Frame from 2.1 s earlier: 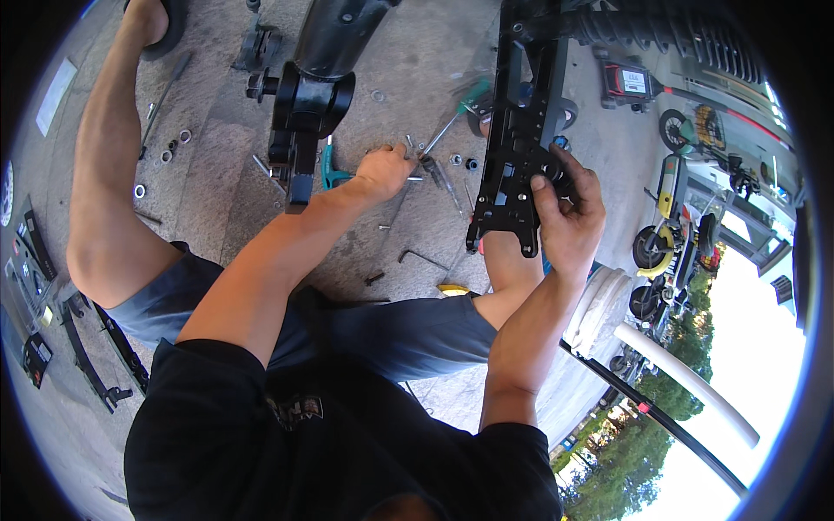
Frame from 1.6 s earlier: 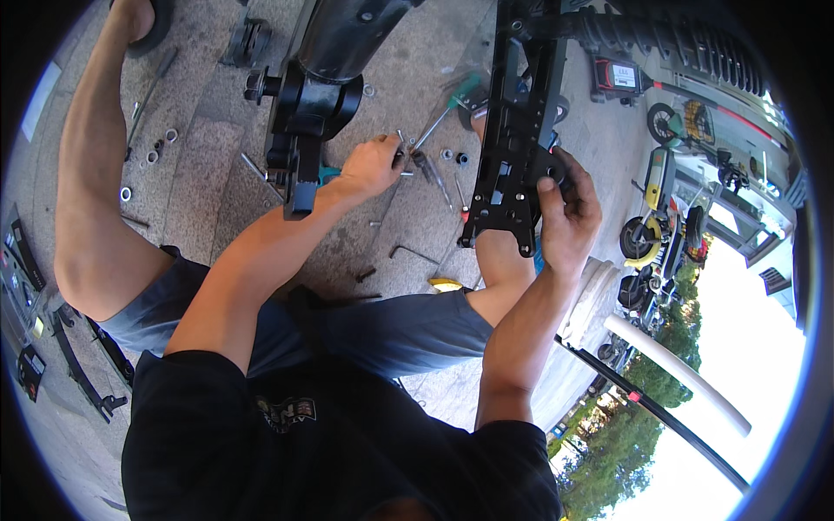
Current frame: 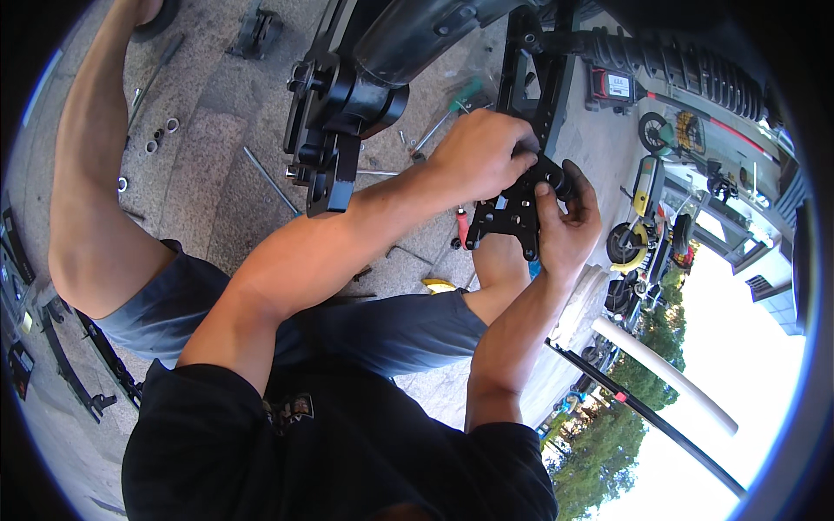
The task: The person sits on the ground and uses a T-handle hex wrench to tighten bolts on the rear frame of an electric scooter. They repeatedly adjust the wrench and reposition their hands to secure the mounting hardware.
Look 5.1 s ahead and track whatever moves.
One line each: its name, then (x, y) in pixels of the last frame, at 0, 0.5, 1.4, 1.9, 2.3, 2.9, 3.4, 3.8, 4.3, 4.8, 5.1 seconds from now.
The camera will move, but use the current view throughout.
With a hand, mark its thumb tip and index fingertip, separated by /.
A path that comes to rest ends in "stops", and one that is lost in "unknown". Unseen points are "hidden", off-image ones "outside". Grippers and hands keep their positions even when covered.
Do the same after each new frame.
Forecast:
black round mounting bracket: (556, 180) (556, 182) (558, 181) (553, 174) (549, 173) (539, 163) (540, 163) (539, 162) (539, 163) (537, 163) (532, 147)
small silver bolt: hidden (534, 159) (536, 153) (531, 151) (522, 147) (498, 120) (499, 122) (499, 130) (500, 134) hidden hidden
left hand: (526, 157)/(527, 145) (530, 156)/(528, 155) (530, 155)/(525, 149) (526, 156)/(525, 144) (522, 151)/(519, 140) (498, 122)/(487, 119) (507, 116)/(496, 112) (505, 123)/(496, 117) (511, 123)/(498, 124) (516, 126)/(511, 117) (505, 111)/(495, 111)
right hand: (540, 187)/(565, 165) (542, 190)/(566, 166) (543, 189)/(568, 167) (537, 180)/(560, 160) (532, 174)/(555, 154) (520, 159)/(554, 142) (522, 164)/(552, 141) (521, 162)/(551, 139) (520, 161)/(549, 142) (517, 159)/(547, 143) (518, 146)/(546, 133)

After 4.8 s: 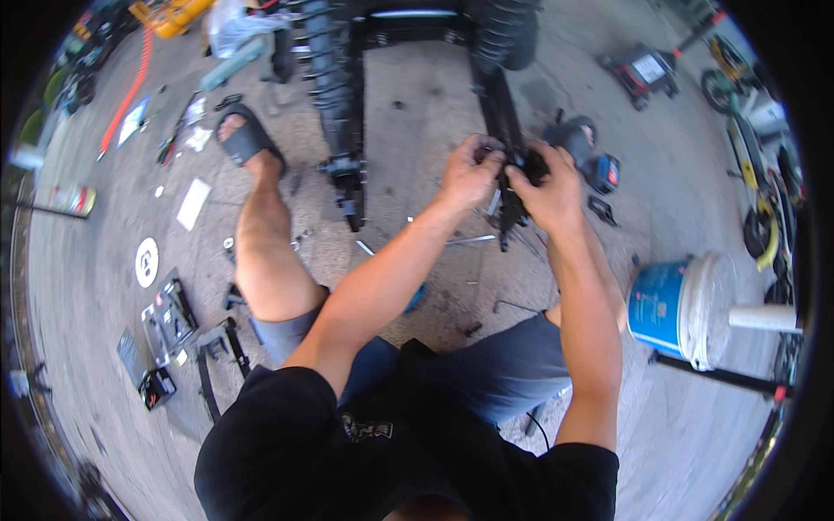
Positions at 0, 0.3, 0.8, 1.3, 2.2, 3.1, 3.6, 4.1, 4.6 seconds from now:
black round mounting bracket: (532, 164) (530, 156) (527, 160) (527, 169) (518, 166) stops
left hand: (501, 148)/(500, 145) (496, 144)/(498, 150) (501, 135)/(506, 154) (497, 145)/(499, 157) (491, 153)/(488, 162) (485, 147)/(487, 156) (484, 139)/(487, 151) (482, 144)/(486, 156) (487, 148)/(487, 155)

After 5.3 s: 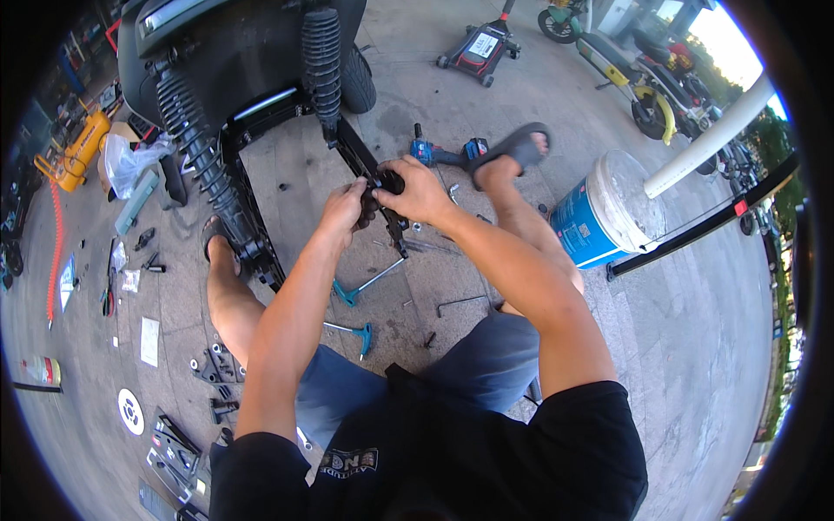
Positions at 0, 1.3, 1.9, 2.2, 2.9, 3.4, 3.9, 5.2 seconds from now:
small silver bolt: (407, 303) (406, 303) (368, 216) (374, 204) (372, 192) (370, 195) stops
left hand: (363, 179)/(372, 191) (407, 307)/(402, 297) (375, 226)/(373, 223) (386, 211)/(382, 207) (383, 196)/(383, 198) (376, 203)/(382, 203) (377, 205)/(381, 203) (367, 207)/(376, 216)
right hand: (379, 194)/(384, 168) (386, 199)/(388, 172) (394, 199)/(393, 171) (398, 199)/(398, 171) (395, 201)/(394, 171) (394, 203)/(393, 174) (391, 203)/(391, 175) (383, 204)/(387, 175)

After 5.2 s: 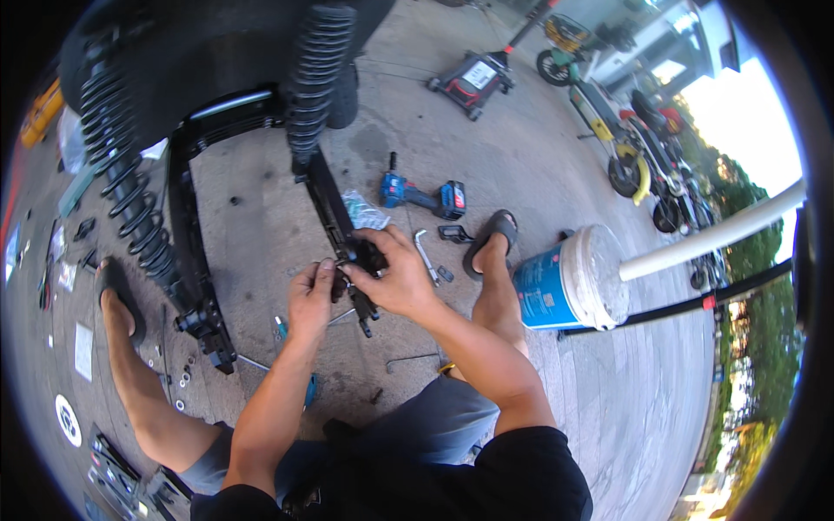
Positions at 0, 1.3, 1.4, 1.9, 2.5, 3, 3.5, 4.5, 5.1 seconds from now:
small silver bolt: (336, 266) (330, 260) (331, 259) (330, 263) (347, 256) stops
left hand: (330, 262)/(339, 273) (324, 258)/(328, 261) (324, 257)/(328, 259) (329, 257)/(331, 262) (343, 254)/(347, 261) (348, 257)/(348, 263) (350, 257)/(349, 261) stops

